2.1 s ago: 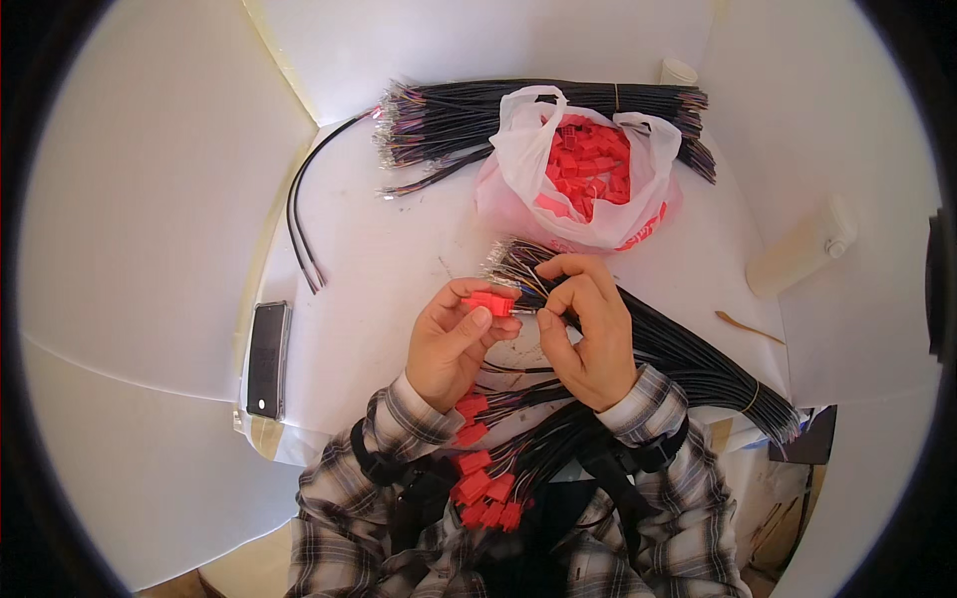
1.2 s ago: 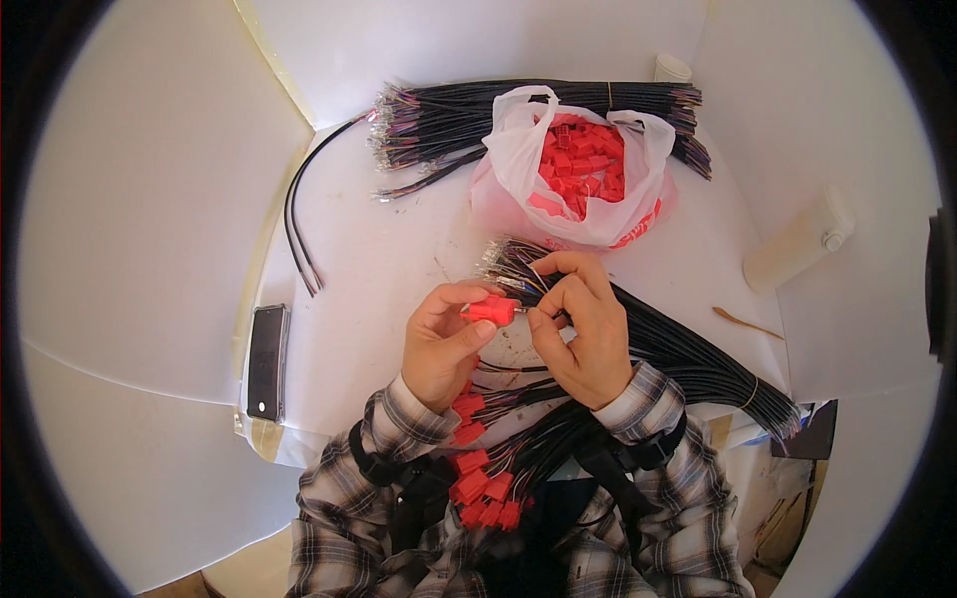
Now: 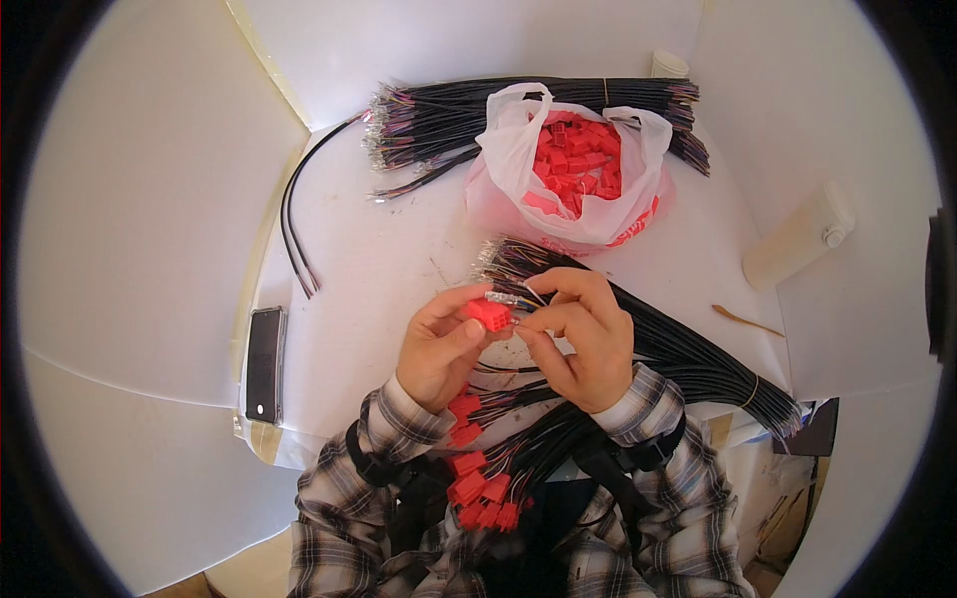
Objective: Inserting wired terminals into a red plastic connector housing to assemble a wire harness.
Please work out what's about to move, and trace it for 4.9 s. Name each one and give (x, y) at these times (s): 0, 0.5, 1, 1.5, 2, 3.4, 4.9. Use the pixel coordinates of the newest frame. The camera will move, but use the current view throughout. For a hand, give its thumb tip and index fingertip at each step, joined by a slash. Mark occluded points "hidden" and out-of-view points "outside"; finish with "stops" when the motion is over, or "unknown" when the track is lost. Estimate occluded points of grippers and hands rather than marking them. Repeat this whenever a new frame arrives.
left hand: (475, 327)/(483, 284) (478, 324)/(492, 284) (477, 322)/(490, 286) (477, 326)/(481, 285) (483, 329)/(486, 284) (483, 340)/(482, 304) (477, 335)/(492, 292)
right hand: (532, 333)/(537, 317) (532, 336)/(541, 332) (532, 335)/(537, 316) (529, 330)/(534, 312) (534, 329)/(536, 314) (530, 316)/(534, 296) (520, 327)/(526, 316)

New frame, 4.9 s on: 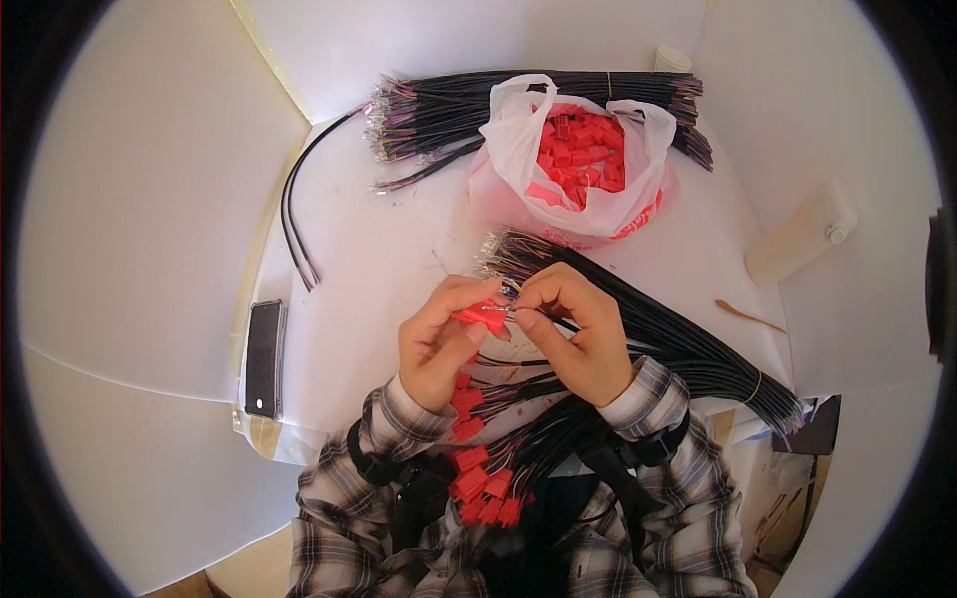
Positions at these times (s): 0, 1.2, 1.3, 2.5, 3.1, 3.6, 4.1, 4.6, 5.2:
left hand: (480, 328)/(495, 284) (481, 315)/(480, 272) (481, 316)/(478, 277) (480, 318)/(474, 288) (481, 320)/(477, 291) (478, 314)/(476, 282) stops
right hand: (523, 320)/(530, 309) (536, 313)/(552, 306) (534, 314)/(551, 306) (537, 321)/(540, 307) (536, 325)/(541, 310) (534, 320)/(538, 307) stops

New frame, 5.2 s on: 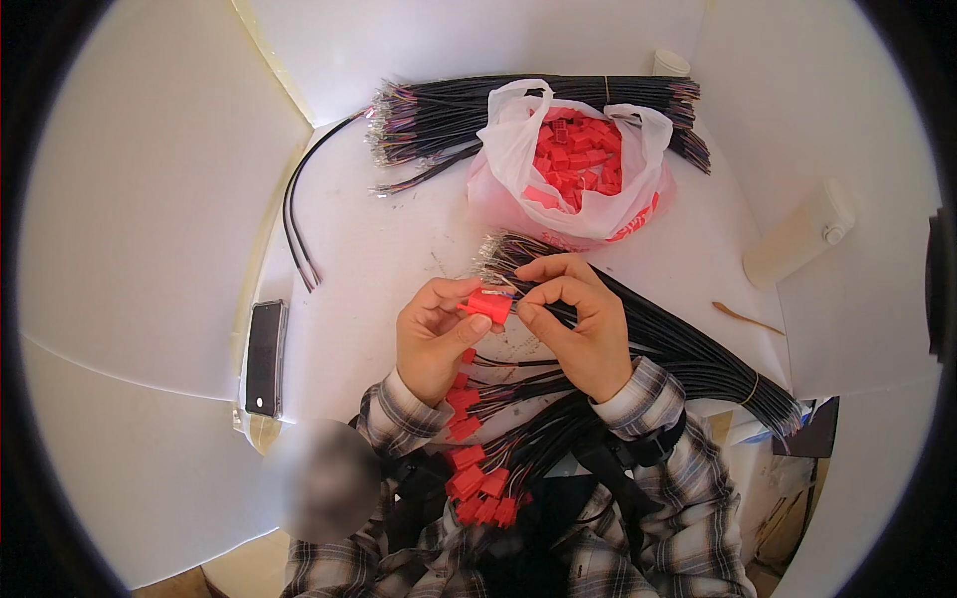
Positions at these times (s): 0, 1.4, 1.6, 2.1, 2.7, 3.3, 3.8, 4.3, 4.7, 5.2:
red plastic connector housing: (487, 305) (460, 314) (459, 316) (458, 315) (487, 311) (479, 295) (487, 300) (487, 302) (486, 305) (489, 311)
left hand: (483, 319)/(477, 284) (483, 312)/(482, 303) (483, 314)/(485, 306) (484, 315)/(489, 306) (476, 309)/(492, 289) (461, 297)/(473, 270) (472, 307)/(473, 279) (473, 310)/(470, 284) (475, 311)/(472, 286) (479, 321)/(469, 293)

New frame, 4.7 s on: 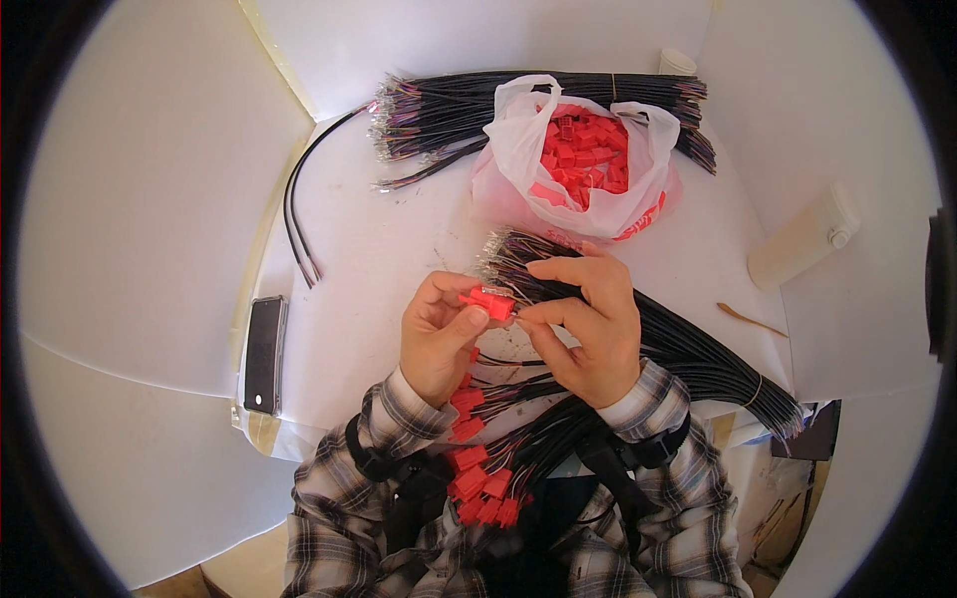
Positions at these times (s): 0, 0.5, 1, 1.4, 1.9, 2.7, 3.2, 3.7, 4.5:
right hand: (536, 324)/(543, 312) (536, 326)/(539, 313) (540, 322)/(544, 312) (537, 325)/(541, 313) (535, 326)/(541, 314) (533, 323)/(539, 312) (530, 309)/(534, 293) (539, 296)/(548, 289) (552, 305)/(554, 295)

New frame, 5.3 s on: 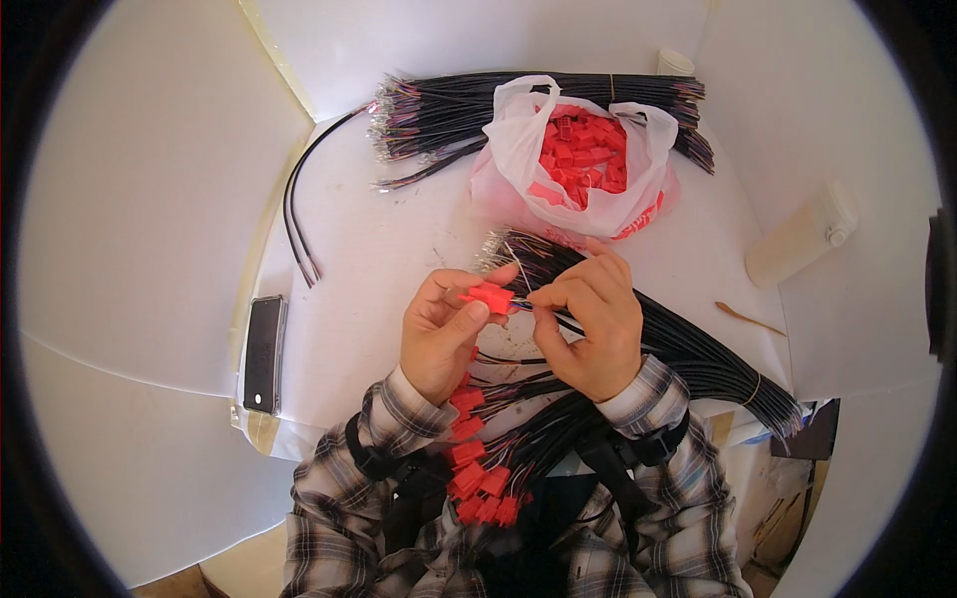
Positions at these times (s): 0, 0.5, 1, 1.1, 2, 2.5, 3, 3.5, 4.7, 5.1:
black cable with colored wires and metal terminals: (565, 320) (562, 318) (560, 319) (560, 318) (562, 319) (567, 314) (544, 305) stops
left hand: (479, 304)/(478, 277) (480, 308)/(476, 280) (487, 316)/(480, 289) (485, 313)/(479, 287) (491, 318)/(486, 292) (490, 322)/(483, 297) (485, 324)/(477, 297) (482, 316)/(474, 288) stops
right hand: (550, 310)/(548, 301) (540, 309)/(542, 300) (535, 313)/(541, 301) (537, 313)/(543, 301) (541, 313)/(545, 305) (540, 307)/(546, 298) (542, 285)/(542, 269) (542, 285)/(540, 274) (544, 287)/(556, 272) (540, 292)/(554, 274)

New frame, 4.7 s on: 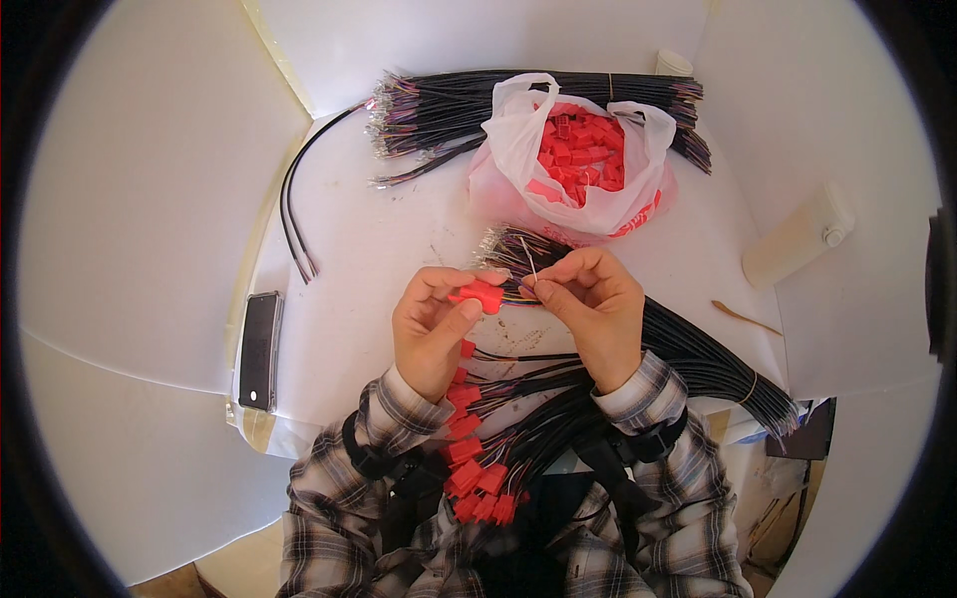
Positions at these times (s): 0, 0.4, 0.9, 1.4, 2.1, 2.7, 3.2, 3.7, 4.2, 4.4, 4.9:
red plastic connector housing: (478, 296) (480, 298) (464, 314) (455, 322) (455, 324) (450, 319) (455, 321) (448, 313) (476, 297) (479, 297) (482, 304)
black cable with colored wires and metal terminals: (538, 300) (540, 302) (558, 318) (559, 327) (529, 318) (521, 317) (523, 320) (547, 325) (556, 319) (556, 325) (554, 333)
left hand: (475, 306)/(468, 279) (478, 306)/(472, 278) (493, 315)/(495, 300) (489, 317)/(497, 306) (489, 314)/(496, 306) (488, 307)/(495, 301) (494, 314)/(496, 311) (481, 298)/(497, 297) (461, 295)/(473, 273) (459, 290)/(475, 274) (466, 299)/(481, 281)
right hand: (543, 284)/(555, 269) (540, 289)/(553, 271) (528, 306)/(539, 291) (526, 311)/(535, 295) (530, 299)/(543, 288) (523, 302)/(532, 288) (523, 308)/(531, 292) (513, 321)/(519, 308) (525, 314)/(533, 306) (530, 328)/(538, 320) (532, 338)/(537, 334)

